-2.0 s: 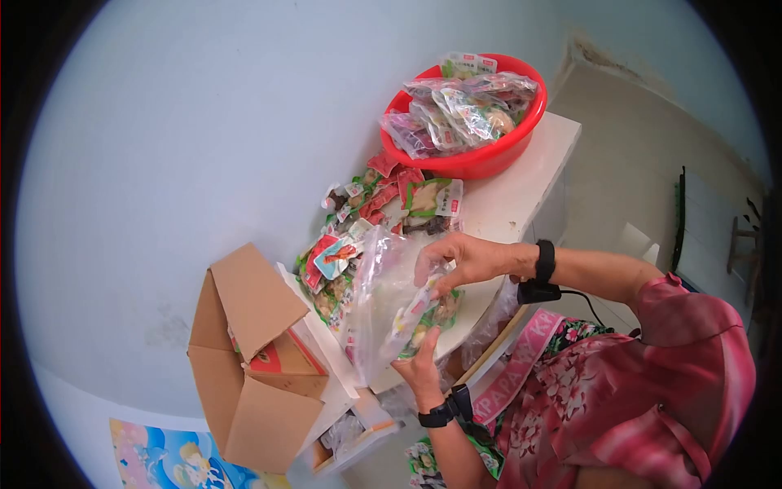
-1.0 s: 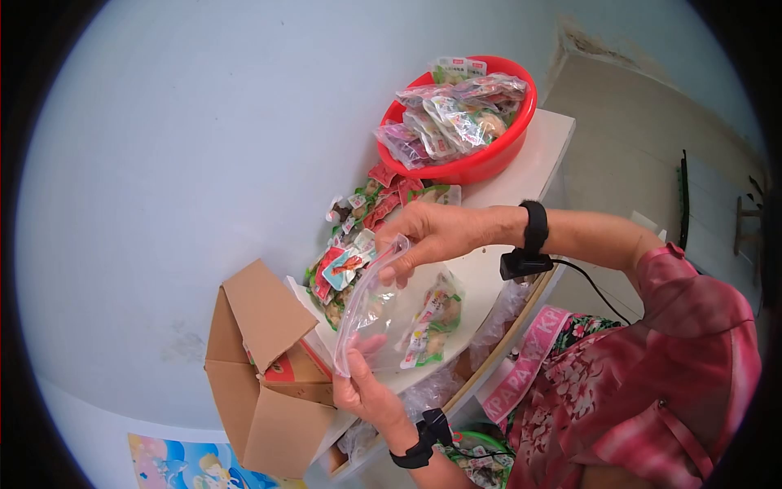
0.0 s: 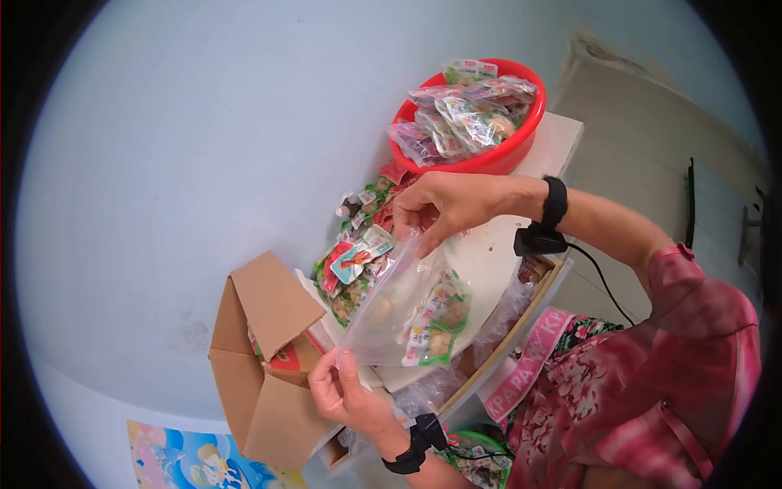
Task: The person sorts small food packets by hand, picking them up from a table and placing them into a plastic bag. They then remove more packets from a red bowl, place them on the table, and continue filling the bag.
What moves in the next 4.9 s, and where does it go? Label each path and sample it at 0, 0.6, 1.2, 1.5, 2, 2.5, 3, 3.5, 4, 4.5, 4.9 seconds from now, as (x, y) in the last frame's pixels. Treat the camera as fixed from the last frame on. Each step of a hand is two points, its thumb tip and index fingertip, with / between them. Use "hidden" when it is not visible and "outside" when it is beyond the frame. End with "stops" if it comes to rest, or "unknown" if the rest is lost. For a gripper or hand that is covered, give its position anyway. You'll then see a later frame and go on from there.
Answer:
clear zip bag of green snack packets: (408, 306) (403, 297) (404, 293) (401, 291) (396, 282) (375, 306) (384, 309) (413, 291) (423, 288) (409, 293) (436, 303)
left hand: (342, 357)/(332, 350) (330, 360)/(313, 350) (458, 342)/(413, 311) (454, 331)/(422, 306) (452, 325)/(427, 306) (450, 356)/(415, 322) (446, 337)/(417, 324) (458, 325)/(437, 312) (453, 322)/(433, 311) (456, 329)/(437, 315) (457, 330)/(434, 314)
right hand: (420, 254)/(410, 239) (397, 225)/(402, 218) (403, 215)/(406, 213) (404, 216)/(404, 211) (459, 319)/(434, 259) (431, 322)/(399, 263) (450, 314)/(405, 274) (466, 295)/(437, 275) (408, 260)/(384, 245) (392, 246)/(396, 245) (422, 283)/(417, 281)

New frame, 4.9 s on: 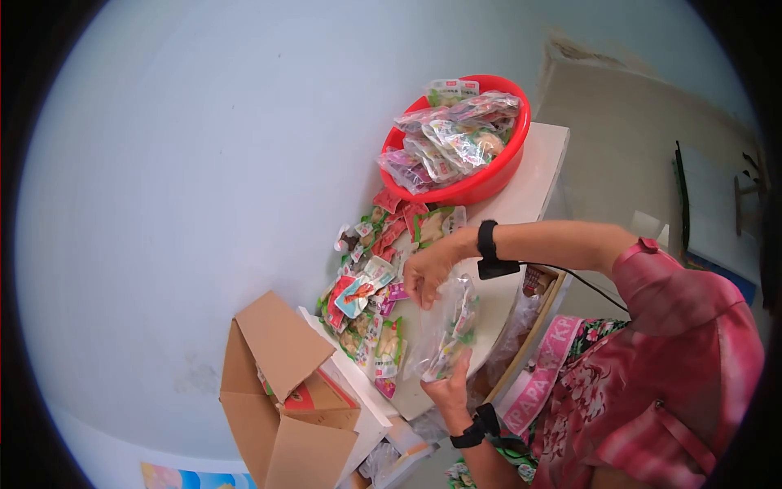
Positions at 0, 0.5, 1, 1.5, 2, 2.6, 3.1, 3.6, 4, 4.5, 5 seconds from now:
clear zip bag of green snack packets: (445, 328) (446, 330) (442, 325) (444, 321) (447, 319) (453, 316) (455, 312) (461, 319) stops
left hand: (469, 351)/(443, 338) (453, 365)/(382, 370) (443, 346)/(402, 338) (453, 345)/(432, 337) (434, 355)/(399, 343) (438, 316)/(427, 321) (434, 319)/(423, 322) (457, 326)/(431, 297) (442, 317)/(435, 315) (452, 325)/(430, 304) (445, 323)/(426, 313)
right hand: (428, 310)/(423, 308) (445, 313)/(438, 311) (437, 299)/(409, 276) (458, 308)/(438, 299) (464, 307)/(443, 298) (468, 311)/(443, 298) (459, 281)/(446, 274) (453, 297)/(452, 298) (460, 290)/(456, 281) (455, 298)/(459, 288) (446, 293)/(450, 286)

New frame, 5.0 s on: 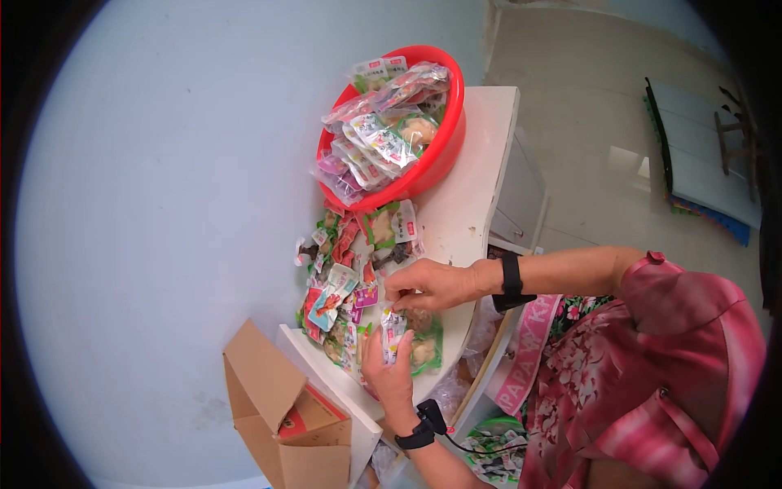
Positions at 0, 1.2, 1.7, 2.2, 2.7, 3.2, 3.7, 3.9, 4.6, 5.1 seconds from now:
clear zip bag of green snack packets: (413, 339) (305, 118) (370, 84) stops
clear zip bag: hidden hidden hidden hidden (431, 405) (432, 411) (447, 397) (464, 368) (456, 373) (428, 371)
left hand: (406, 335)/(385, 328) (265, 132)/(280, 135) (353, 100)/(345, 99) (356, 150)/(331, 131) (418, 423)/(406, 419) (443, 423)/(435, 425) (474, 408)/(471, 402) (513, 385)/(505, 377) (442, 404)/(426, 399) (405, 426)/(416, 420)
right hand: (396, 311)/(399, 302) (446, 302)/(442, 300) (450, 306)/(447, 304) (455, 301)/(443, 301) (446, 301)/(440, 300) (442, 302)/(437, 302) (452, 360)/(452, 356) (467, 381)/(462, 365) (454, 360)/(452, 358) (437, 324)/(443, 321)

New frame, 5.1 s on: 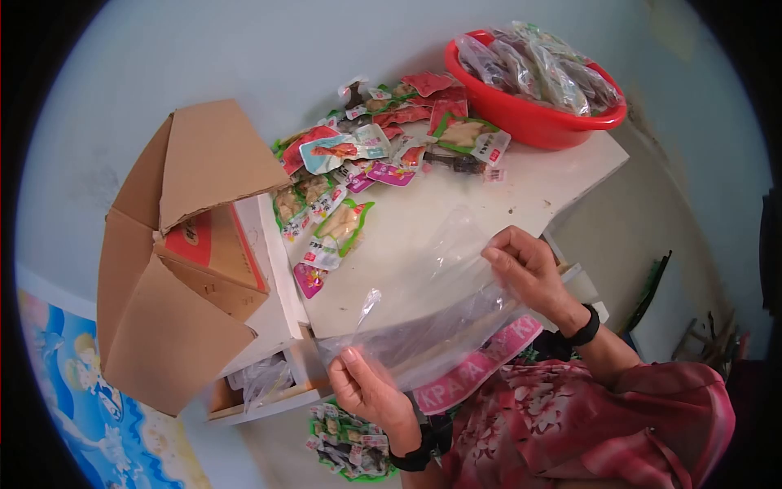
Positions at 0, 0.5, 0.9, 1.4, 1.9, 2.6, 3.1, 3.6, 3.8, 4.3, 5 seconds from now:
clear zip bag: (422, 300) (387, 266) (409, 256) (403, 249) (402, 257) (404, 258) (421, 251) (418, 250) (410, 244) (412, 257) (418, 253)
left hand: (345, 355)/(361, 355) (445, 275)/(426, 263) (443, 267)/(433, 268) (450, 265)/(425, 268) (434, 279)/(422, 272) (440, 286)/(427, 279) (416, 277)/(414, 270) (417, 276)/(417, 272) (438, 278)/(431, 275) (440, 288)/(433, 291) (443, 289)/(434, 289)
right hand: (490, 251)/(491, 254) (455, 242)/(448, 249) (456, 261)/(446, 271) (450, 256)/(447, 261) (449, 271)/(439, 275) (447, 281)/(444, 280) (462, 247)/(458, 258) (464, 240)/(461, 246) (461, 243)/(457, 210) (460, 246)/(451, 216) (473, 171)/(465, 164)

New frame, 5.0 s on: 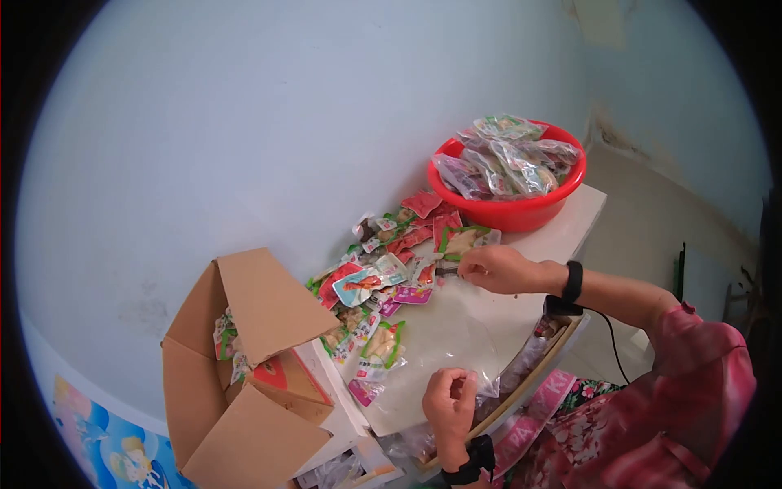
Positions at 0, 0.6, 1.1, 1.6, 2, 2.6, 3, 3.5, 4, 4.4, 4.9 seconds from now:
clear zip bag: (447, 352) (435, 359) (440, 359) (444, 359) (445, 355) (453, 356) (457, 350) (477, 350) (474, 356) (440, 374) (432, 380)
red and white snack packet: (422, 203) (422, 203) (409, 204) (420, 205) (418, 241) (424, 235) (494, 294) (526, 327) (462, 377) (425, 392) (421, 390)
green and white packet of pale snacks: (467, 241) (467, 241) (467, 241) (467, 241) (478, 273) (498, 292) stops
dark brown snack in clear wrapper: (460, 271) (460, 271) (460, 271) (460, 271) (456, 300) (456, 308) stops
left hand: (473, 375)/(465, 377) (474, 377)/(468, 379) (476, 381)/(469, 380) (477, 382)/(471, 380) (477, 378)/(471, 380) (474, 373)/(467, 374) (470, 351)/(466, 356) (489, 356)/(484, 361) (508, 351)/(504, 348) (451, 366)/(450, 366) (466, 362)/(462, 361)
right hand: (473, 276)/(466, 272) (435, 253)/(421, 230) (411, 242)/(399, 215) (415, 241)/(408, 215) (427, 263)/(408, 246) (455, 222)/(450, 215) (527, 272)/(521, 271) (550, 308)/(546, 306) (494, 363)/(492, 361) (474, 344)/(469, 336) (475, 259)/(470, 236)

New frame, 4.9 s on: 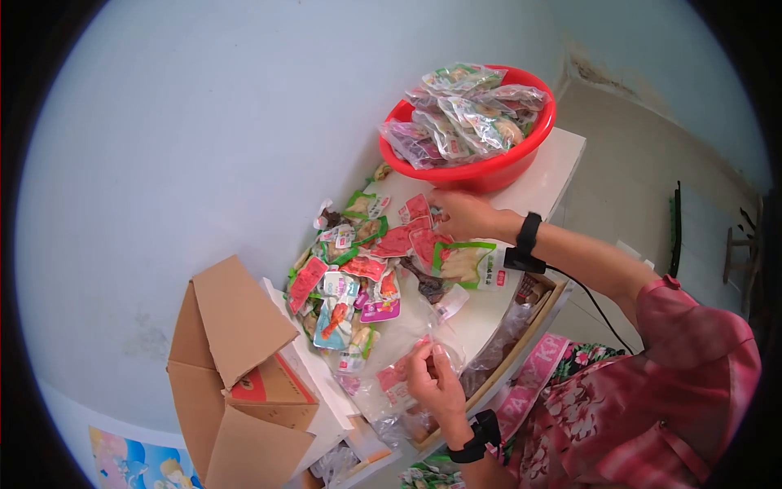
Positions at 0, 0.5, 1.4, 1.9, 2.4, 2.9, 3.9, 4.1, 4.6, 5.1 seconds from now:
red and white snack packet: (397, 379) (399, 378) (400, 374) (402, 373) (406, 375) (413, 369) (400, 377) (399, 381) (404, 377) (403, 365)
red and white snack packet: (429, 244) (411, 226) (465, 300) (462, 309) (471, 290) (488, 284) (402, 344) (397, 350) (395, 358) (389, 355)
left hand: (438, 347)/(435, 346) (439, 348)/(434, 346) (437, 346)/(436, 347) (441, 343)/(440, 345) (461, 353)/(436, 344) (444, 379)/(412, 377) (456, 356)/(452, 352) (465, 356)/(460, 352) (400, 391)/(357, 391) (414, 384)/(390, 375)
right hand: (440, 231)/(432, 206) (419, 208)/(416, 199) (496, 298)/(466, 251) (493, 307)/(455, 263) (487, 279)/(477, 253) (510, 261)/(509, 260) (433, 341)/(416, 329) (424, 350)/(408, 323) (425, 337)/(422, 325) (416, 311)/(415, 307)

